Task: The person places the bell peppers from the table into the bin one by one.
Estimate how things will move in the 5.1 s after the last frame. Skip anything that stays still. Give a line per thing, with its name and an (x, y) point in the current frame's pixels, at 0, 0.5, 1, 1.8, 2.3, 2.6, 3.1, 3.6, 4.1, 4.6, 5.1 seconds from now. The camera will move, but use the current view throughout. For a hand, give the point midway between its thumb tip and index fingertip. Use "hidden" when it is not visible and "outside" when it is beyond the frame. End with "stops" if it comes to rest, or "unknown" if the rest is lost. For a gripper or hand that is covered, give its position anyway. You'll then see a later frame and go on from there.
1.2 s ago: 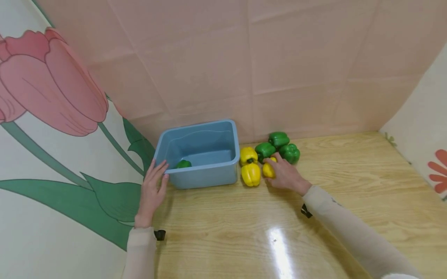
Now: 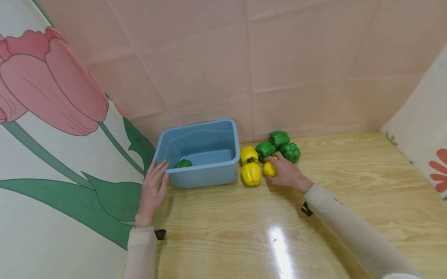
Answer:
yellow bell pepper: (270, 167) (271, 167) (271, 165) (271, 163) (269, 161) (268, 160) (268, 159) (267, 157) (267, 155) (266, 153) (266, 151)
right hand: (275, 169) (275, 168) (274, 166) (274, 163) (273, 161) (272, 160) (271, 158) (271, 157) (270, 155) (269, 152) (268, 150)

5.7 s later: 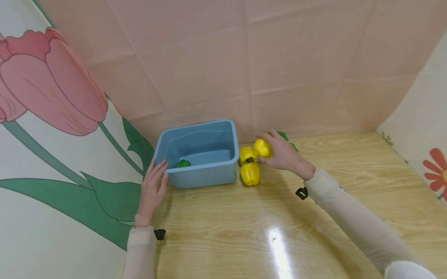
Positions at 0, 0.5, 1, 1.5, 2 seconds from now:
yellow bell pepper: (263, 148) (261, 146) (259, 144) (257, 141) (254, 139)
right hand: (264, 147) (262, 146) (261, 143) (258, 140) (255, 139)

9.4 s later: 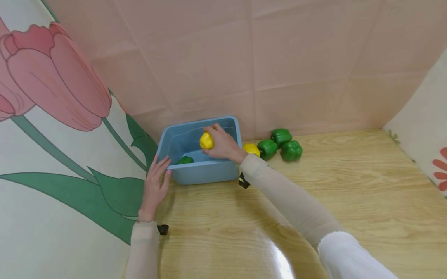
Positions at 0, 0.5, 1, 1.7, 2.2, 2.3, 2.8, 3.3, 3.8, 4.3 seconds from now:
yellow bell pepper: (207, 141) (208, 141) (208, 142) (209, 143) (208, 160) stops
right hand: (209, 140) (210, 140) (210, 141) (211, 142) (211, 141) (210, 141) (211, 141) (213, 140) (217, 140) (220, 141)

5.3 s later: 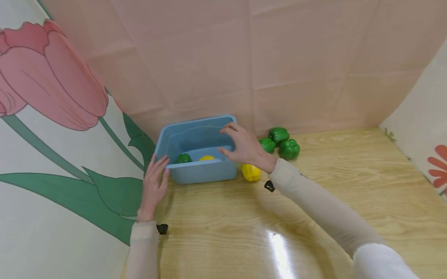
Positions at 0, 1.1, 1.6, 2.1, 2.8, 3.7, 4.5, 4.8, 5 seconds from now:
right hand: (226, 142) (241, 146) (245, 147) (248, 149) (253, 154) (255, 160) (253, 166) stops

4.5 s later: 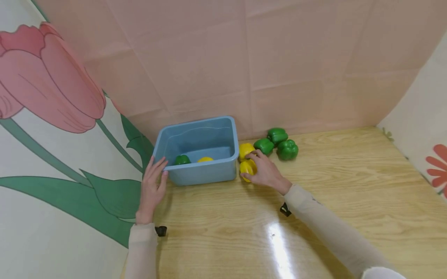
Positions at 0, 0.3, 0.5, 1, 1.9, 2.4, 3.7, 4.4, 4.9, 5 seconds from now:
yellow bell pepper: (248, 170) (247, 170) (247, 170) (246, 170) (246, 170) (247, 169) (253, 160) (254, 154) (254, 149) (254, 149)
right hand: (251, 167) (251, 168) (250, 170) (249, 170) (250, 171) (251, 170) (256, 161) (256, 153) (255, 149) (255, 148)

